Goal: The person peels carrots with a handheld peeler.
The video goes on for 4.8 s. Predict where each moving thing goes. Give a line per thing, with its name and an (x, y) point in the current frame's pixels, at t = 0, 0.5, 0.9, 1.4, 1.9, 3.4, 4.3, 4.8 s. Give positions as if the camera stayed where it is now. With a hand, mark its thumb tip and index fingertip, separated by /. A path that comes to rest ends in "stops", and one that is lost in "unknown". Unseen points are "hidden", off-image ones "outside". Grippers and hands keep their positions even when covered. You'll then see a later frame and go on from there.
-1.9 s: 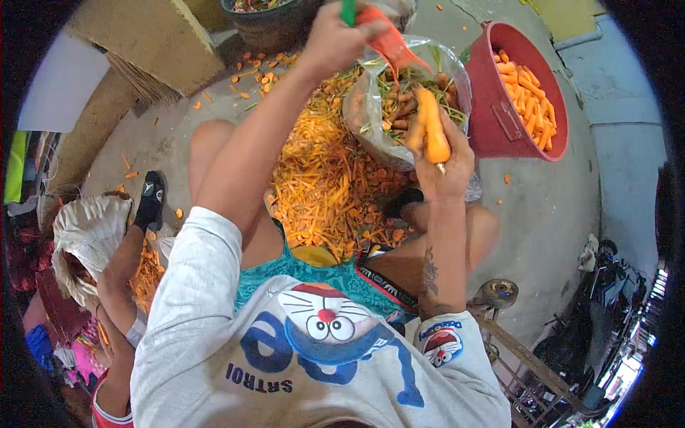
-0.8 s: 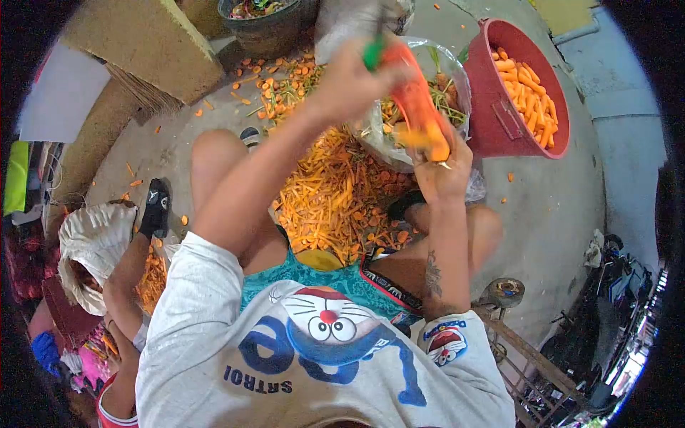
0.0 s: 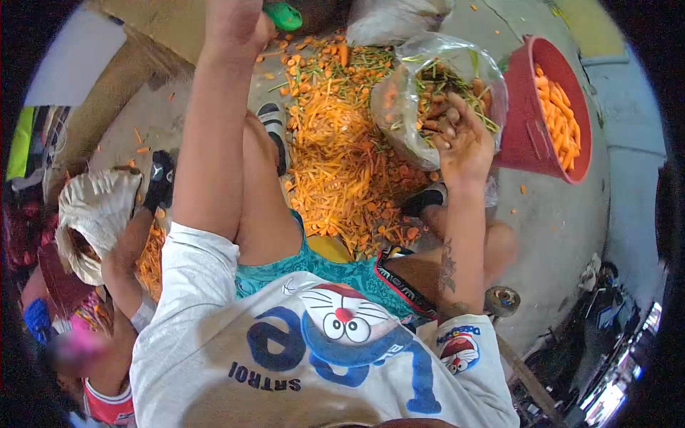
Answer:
orange plastic peeler: (339, 14) outside (185, 19) outside (458, 57) (493, 120) (483, 118) (476, 80)
green-handled knife: (283, 16) (198, 23) (177, 44) outside outside (464, 66) (453, 74) (435, 39)
short carrot: (344, 52) (344, 52) (340, 48) (340, 63) (477, 104) (493, 180) (497, 173) (495, 166)
left hand: outside outside (171, 15)/(170, 2) outside (468, 36)/(451, 25) (504, 109)/(497, 91) (483, 93)/(473, 84) (485, 65)/(474, 52)
right hand: (469, 110)/(452, 96) (340, 62)/(339, 68) (336, 59)/(344, 65) (352, 63)/(346, 63) (496, 91)/(476, 73) (510, 159)/(489, 138) (510, 155)/(488, 127) (513, 161)/(492, 140)

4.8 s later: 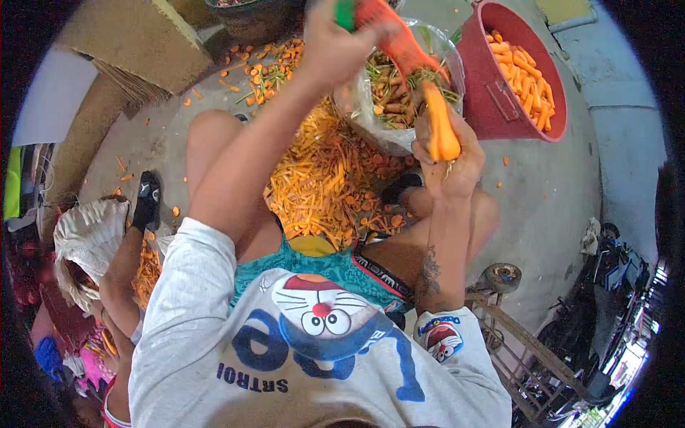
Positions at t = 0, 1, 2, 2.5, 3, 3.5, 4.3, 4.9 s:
orange plastic peeler: (396, 41) (369, 121) (327, 94) (305, 86) (308, 87) (324, 83) (366, 40) (366, 30)
green-handled knife: (345, 13) (389, 77) (348, 43) (325, 35) (328, 32) (341, 37) (327, 8) (311, 5)
short carrot: (440, 123) (455, 111) hidden hidden hidden hidden hidden hidden
long tapered carrot: hidden hidden hidden hidden hidden (466, 58) (444, 82) (421, 89)
left hand: (400, 23)/(389, 15) (375, 88)/(375, 74) (332, 59)/(329, 51) (313, 49)/(311, 41) (320, 46)/(317, 34) (334, 51)/(332, 37) (372, 34)/(364, 33) (358, 15)/(351, 11)
right hand: (460, 115)/(433, 99) (478, 103)/(445, 82) (434, 57)/(423, 58) (401, 128)/(395, 120) (403, 119)/(398, 102) (474, 58)/(471, 52) (460, 75)/(439, 65) (438, 80)/(407, 68)

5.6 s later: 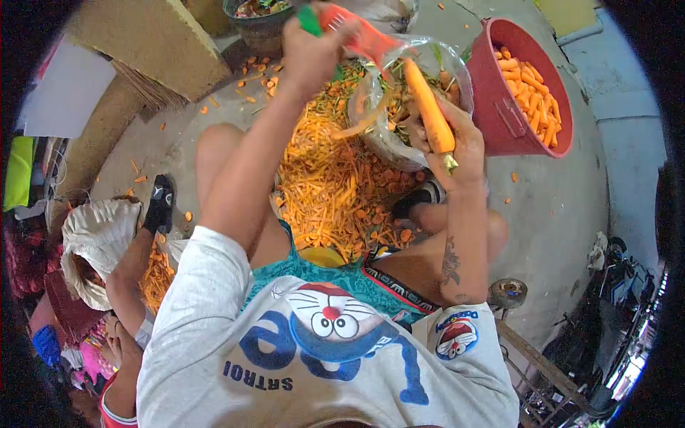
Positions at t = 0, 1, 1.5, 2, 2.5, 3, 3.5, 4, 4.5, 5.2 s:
orange plastic peeler: (366, 39) (372, 35) (375, 47) (413, 97) (370, 38) (352, 32) (355, 132) (398, 128) (352, 126) (325, 101)
green-handled knife: (308, 18) (314, 17) (322, 28) (364, 53) (308, 21) (307, 11) (374, 85) (409, 94) (371, 72) (341, 53)
long tapered carrot: (429, 107) (430, 113) (432, 110) (440, 135) (429, 116) (434, 112) (444, 109) (436, 88) hidden hidden
left hand: (363, 22)/(352, 21) (369, 24)/(360, 23) (367, 34)/(352, 28) (414, 80)/(404, 65) (355, 15)/(351, 18) (345, 17)/(336, 13) (369, 98)/(361, 89) (399, 103)/(394, 87) (355, 88)/(351, 77) (329, 69)/(324, 59)
right hand: (448, 109)/(415, 93) (446, 98)/(419, 90) (443, 94)/(417, 83) (447, 106)/(423, 89) (449, 111)/(416, 95) (451, 102)/(411, 92) (434, 103)/(434, 98) (432, 94)/(427, 99) (536, 104)/(520, 96) (427, 134)/(436, 139)

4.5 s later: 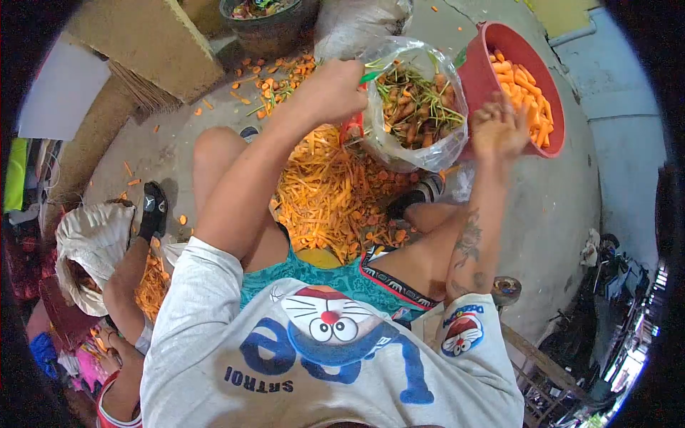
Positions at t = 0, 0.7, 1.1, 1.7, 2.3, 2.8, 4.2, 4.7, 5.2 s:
orange plastic peeler: (352, 128) (326, 104) (360, 66) (381, 59) (416, 112) (370, 48) (383, 59) (378, 54) (372, 43)
green-handled knife: (371, 76) (342, 57) (337, 35) (339, 28) (377, 69) (315, 26) (330, 36) (329, 30) (314, 24)
thick carrot: hidden (425, 134) (436, 102) (422, 118) (433, 143) (427, 125) (431, 125) stops
left hand: (356, 92)/(351, 81) (330, 72)/(325, 63) (362, 53)/(349, 47) (382, 43)/(375, 38) (409, 76)/(399, 65) (363, 34)/(354, 30) (380, 44)/(369, 34) (374, 40)/(364, 35) (360, 30)/(352, 25)
right hand: (530, 107)/(514, 99) (421, 136)/(430, 140) (441, 103)/(429, 89) (439, 115)/(412, 101) (445, 102)/(423, 92) (444, 111)/(418, 103) (450, 106)/(425, 95) (442, 113)/(414, 100) (446, 115)/(420, 102)

